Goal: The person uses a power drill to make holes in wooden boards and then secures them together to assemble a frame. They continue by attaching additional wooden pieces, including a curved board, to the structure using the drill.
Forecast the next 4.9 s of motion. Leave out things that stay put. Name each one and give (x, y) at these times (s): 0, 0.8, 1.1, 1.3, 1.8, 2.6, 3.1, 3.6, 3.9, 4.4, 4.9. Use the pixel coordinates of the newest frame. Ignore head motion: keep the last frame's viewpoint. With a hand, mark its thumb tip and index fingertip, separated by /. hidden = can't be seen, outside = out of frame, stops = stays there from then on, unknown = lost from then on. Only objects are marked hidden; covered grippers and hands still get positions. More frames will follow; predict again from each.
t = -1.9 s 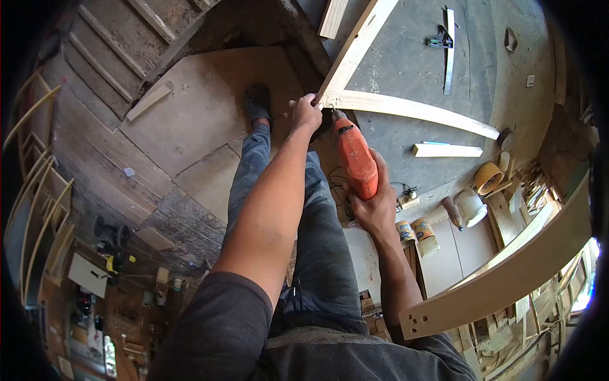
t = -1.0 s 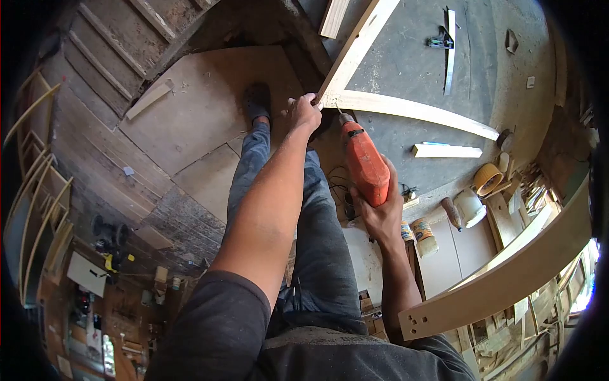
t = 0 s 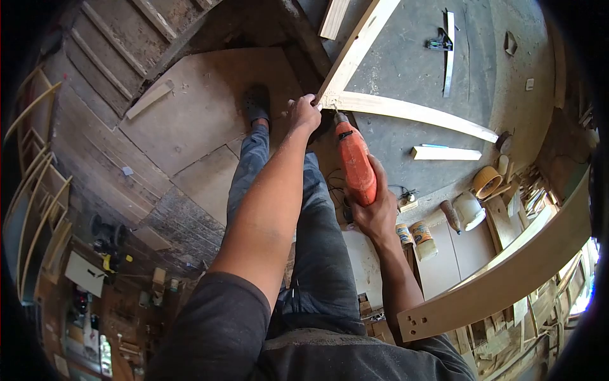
orange power drill: (355, 160) (358, 153) (359, 152) (359, 153) (364, 164) (362, 155) (360, 154) (359, 154) (358, 154) (356, 150) (356, 144)
right hand: (349, 189)/(373, 154) (353, 180)/(373, 143) (357, 181)/(373, 143) (358, 181)/(374, 142) (356, 194)/(378, 157) (353, 185)/(378, 144) unknown

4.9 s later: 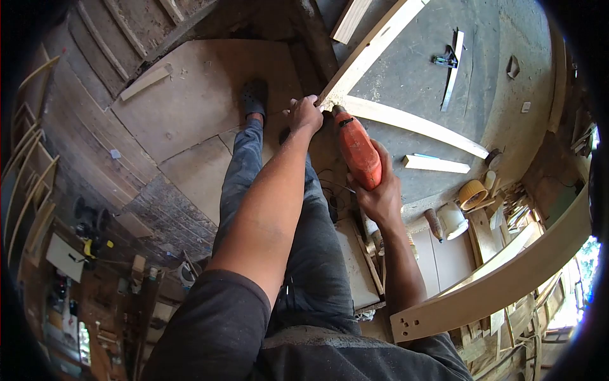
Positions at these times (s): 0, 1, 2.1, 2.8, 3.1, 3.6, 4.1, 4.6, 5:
orange power drill: (359, 150) (363, 164) (364, 160) (360, 158) (358, 159) (354, 160) (360, 157) (376, 166) (376, 166)
right hand: (354, 176)/(374, 140) (351, 191)/(380, 154) (355, 185)/(380, 151) (360, 187)/(376, 149) (362, 190)/(373, 150) (364, 192)/(367, 150) (365, 188)/(372, 147) (368, 192)/(392, 157) (370, 193)/(394, 158)

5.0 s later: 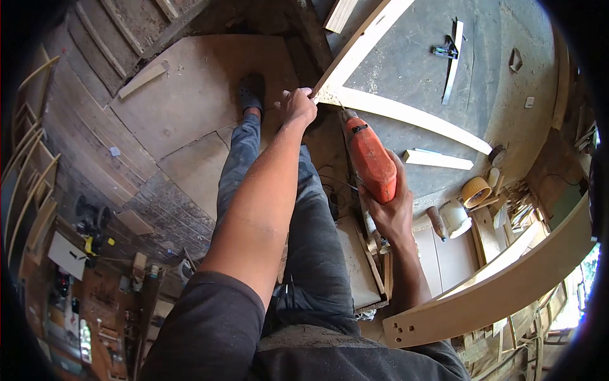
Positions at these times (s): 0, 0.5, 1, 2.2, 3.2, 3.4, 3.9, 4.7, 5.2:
orange power drill: (370, 158) (388, 173) (386, 179) (369, 159) (365, 149) (365, 152) (367, 155) (364, 147) (358, 135)
left hand: (314, 98)/(311, 91) (333, 87)/(324, 85) (330, 109)/(313, 89) (320, 96)/(311, 92) stops
right hand: (363, 186)/(389, 150) (375, 200)/(403, 170) (374, 205)/(401, 175) (359, 186)/(386, 150) (358, 175)/(381, 140) (357, 178)/(382, 143) (357, 185)/(383, 148) (362, 173)/(381, 136) (356, 159)/(372, 123)

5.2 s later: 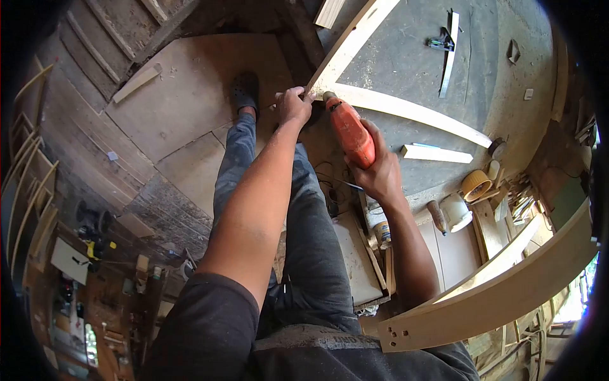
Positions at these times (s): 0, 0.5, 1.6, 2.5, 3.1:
orange power drill: (351, 132) (354, 141) (379, 272) outside outside
left hand: (316, 95)/(306, 90) (315, 94)/(305, 91) (255, 152)/(257, 138) (433, 358)/(422, 330) (390, 380)/(407, 331)
right hand: (349, 157)/(365, 120) (346, 170)/(371, 131) (366, 276)/(387, 259) outside outside

